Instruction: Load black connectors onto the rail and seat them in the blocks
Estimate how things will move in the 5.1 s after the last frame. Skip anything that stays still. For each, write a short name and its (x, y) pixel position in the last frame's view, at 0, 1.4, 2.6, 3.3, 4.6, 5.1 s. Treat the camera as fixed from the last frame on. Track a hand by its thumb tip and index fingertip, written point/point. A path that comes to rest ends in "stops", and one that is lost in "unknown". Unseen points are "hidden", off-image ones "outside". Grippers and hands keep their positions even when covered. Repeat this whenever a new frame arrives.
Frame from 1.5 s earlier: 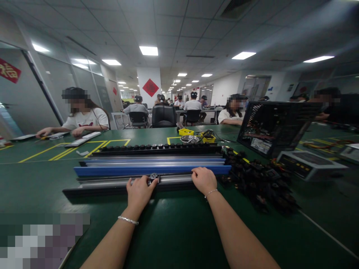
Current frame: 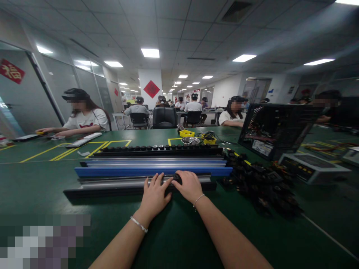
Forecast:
black connector: (177, 178) (189, 174) (205, 171) (215, 172) (221, 173) hidden
left hand: (169, 193)/(172, 178) (167, 192)/(171, 180) (167, 192)/(168, 184) (167, 191)/(168, 184) (168, 185)/(168, 177) (169, 184)/(170, 173)
right hand: (173, 181)/(175, 175) (188, 177)/(188, 173) (205, 175)/(204, 170) (215, 173)/(215, 170) (220, 171)/(220, 173) (190, 154)/(189, 147)

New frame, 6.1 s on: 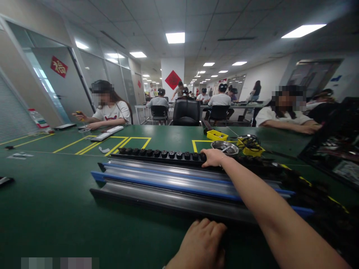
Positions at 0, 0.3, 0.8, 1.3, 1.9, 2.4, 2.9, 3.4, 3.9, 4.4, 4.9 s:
long black rail loaded with connectors: (194, 158) (194, 158) (195, 166) (202, 189) (198, 240) outside (143, 267) (146, 254) outside outside outside
black connector: hidden hidden hidden hidden hidden hidden hidden hidden hidden (310, 261) (298, 248)
left hand: (225, 256)/(227, 232) (225, 254)/(228, 228) (219, 236)/(218, 211) (193, 195)/(200, 190) (181, 231)/(189, 219) outside/(170, 257) (142, 263)/(156, 256) (150, 260)/(151, 263) outside outside/(228, 250) outside/(245, 249)
right hand: (202, 167)/(200, 153) (204, 165)/(201, 151) (199, 173)/(201, 156) (200, 193)/(203, 175) (198, 247)/(203, 216) outside/(181, 254) outside/(160, 239) outside/(164, 234) outside/(174, 235) (302, 262)/(298, 240) (290, 246)/(289, 235)

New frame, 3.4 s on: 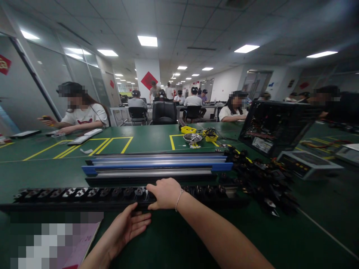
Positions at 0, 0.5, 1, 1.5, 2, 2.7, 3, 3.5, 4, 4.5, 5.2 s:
long black rail loaded with connectors: (140, 198) (143, 198) (146, 199) (150, 194) (150, 192) (153, 190) (155, 191) (157, 190) (153, 191) (147, 192) (156, 190)
black connector: hidden hidden (226, 183) (223, 181) (227, 177) (234, 174) (237, 175) (239, 175) stops
left hand: (143, 204)/(144, 210) (150, 209)/(147, 213) (187, 203)/(184, 182) (193, 198)/(195, 183) (190, 196)/(196, 183) (192, 193)/(198, 180) (193, 194)/(198, 180) (192, 194)/(199, 183) (193, 197)/(201, 187) (194, 197)/(201, 187) (191, 193)/(195, 189)
right hand: (148, 211)/(150, 191) (159, 209)/(157, 188) (221, 184)/(223, 177) (219, 180)/(220, 177) (225, 178)/(226, 174) (231, 176)/(233, 170) (235, 176)/(236, 169) (237, 176)/(235, 169) (237, 175)/(234, 173) (240, 174)/(236, 174) (241, 174)/(236, 173)

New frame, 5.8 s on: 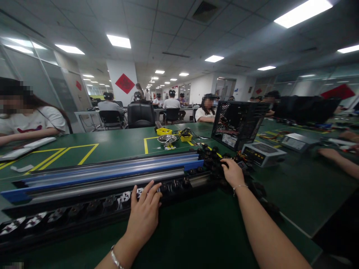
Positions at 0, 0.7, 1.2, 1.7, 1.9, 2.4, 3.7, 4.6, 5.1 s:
black connector: hidden hidden hidden hidden hidden hidden (190, 190) (198, 187) (207, 186)
pile of black connectors: (237, 172) (233, 172) (232, 166) (231, 164) (228, 160) stops
left hand: (158, 200)/(163, 197) (158, 200)/(164, 197) (159, 202)/(164, 199) (159, 202)/(164, 199) (160, 202)/(164, 199) (159, 202)/(164, 199) (165, 208)/(169, 196) (167, 210)/(176, 192) (167, 211)/(176, 192)
right hand: (225, 164)/(221, 162) (237, 195)/(233, 179) (220, 181)/(215, 170) (214, 170)/(211, 162) (231, 174)/(229, 166) (237, 182)/(243, 172) (188, 189)/(187, 184) (197, 187)/(195, 177) (206, 185)/(203, 176)

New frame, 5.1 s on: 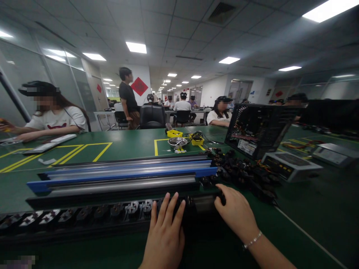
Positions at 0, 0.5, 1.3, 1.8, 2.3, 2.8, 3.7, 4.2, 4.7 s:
black connector: (222, 198) (227, 196) (231, 192) (235, 192) (242, 191) (249, 192) hidden hidden hidden
right hand: (220, 197)/(217, 185) (225, 196)/(223, 183) (231, 194)/(227, 181) (234, 193)/(231, 182) (241, 192)/(239, 188) (249, 197)/(247, 192) (190, 215)/(185, 193) (189, 214)/(183, 200) (189, 214)/(185, 204)

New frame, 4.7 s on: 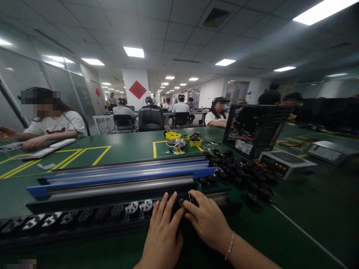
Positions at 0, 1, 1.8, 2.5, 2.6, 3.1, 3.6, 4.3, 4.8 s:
black connector: (191, 200) (189, 199) (199, 202) (201, 199) (201, 199) (204, 199) (211, 196) (217, 195) (219, 194)
right hand: (187, 213)/(183, 205) (192, 203)/(187, 196) (199, 201)/(193, 196) (200, 199)/(195, 191) (201, 199)/(196, 191) (205, 198)/(200, 189) (212, 198)/(207, 185) (217, 196)/(215, 183) (218, 195)/(218, 182)

